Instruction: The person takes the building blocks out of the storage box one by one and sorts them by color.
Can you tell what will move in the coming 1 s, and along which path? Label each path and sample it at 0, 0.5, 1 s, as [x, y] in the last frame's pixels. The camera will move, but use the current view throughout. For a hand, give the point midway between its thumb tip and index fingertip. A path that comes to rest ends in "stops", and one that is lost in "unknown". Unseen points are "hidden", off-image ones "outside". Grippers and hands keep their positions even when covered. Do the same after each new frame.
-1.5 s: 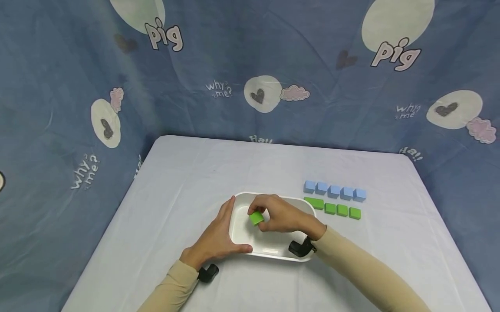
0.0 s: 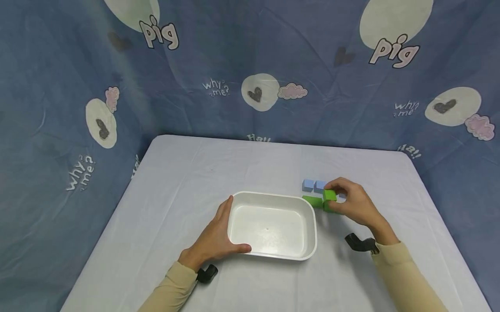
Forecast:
small green cube block: [330, 197] [356, 200] [368, 205]
right hand: [318, 196] [344, 199] [357, 204]

